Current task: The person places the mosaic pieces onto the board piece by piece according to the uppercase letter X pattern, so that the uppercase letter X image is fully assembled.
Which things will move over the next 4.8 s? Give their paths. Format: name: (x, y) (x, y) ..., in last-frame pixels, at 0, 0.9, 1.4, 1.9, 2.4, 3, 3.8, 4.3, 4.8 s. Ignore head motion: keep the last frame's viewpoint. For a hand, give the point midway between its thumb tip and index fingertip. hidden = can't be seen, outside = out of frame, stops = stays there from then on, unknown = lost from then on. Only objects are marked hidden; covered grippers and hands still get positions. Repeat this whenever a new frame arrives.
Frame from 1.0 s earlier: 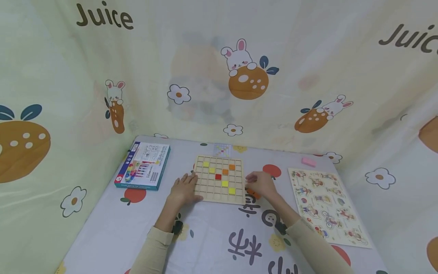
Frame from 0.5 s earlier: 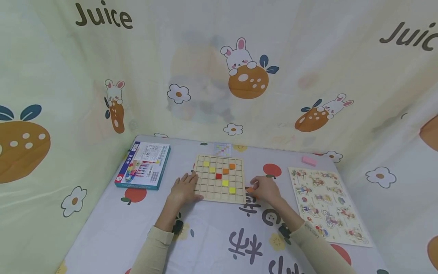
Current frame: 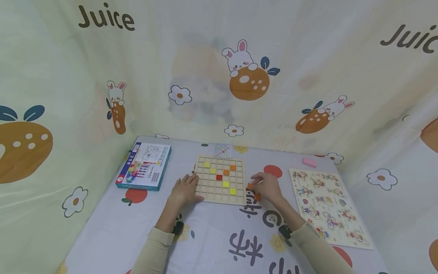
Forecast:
orange square mosaic piece: (250, 186) (234, 183) (225, 183) (218, 182) (213, 184) stops
right hand: (257, 181) (242, 177) (233, 176) (227, 176) (222, 177) (221, 178) (239, 175) (254, 181) (264, 194)

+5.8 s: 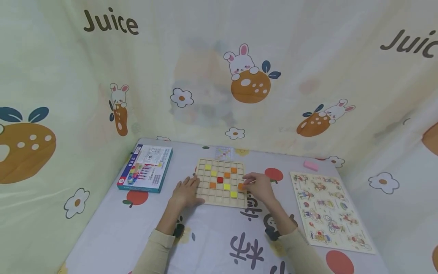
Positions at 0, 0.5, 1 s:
orange square mosaic piece: (242, 187) (225, 187) (210, 189)
right hand: (249, 181) (233, 181) (218, 183)

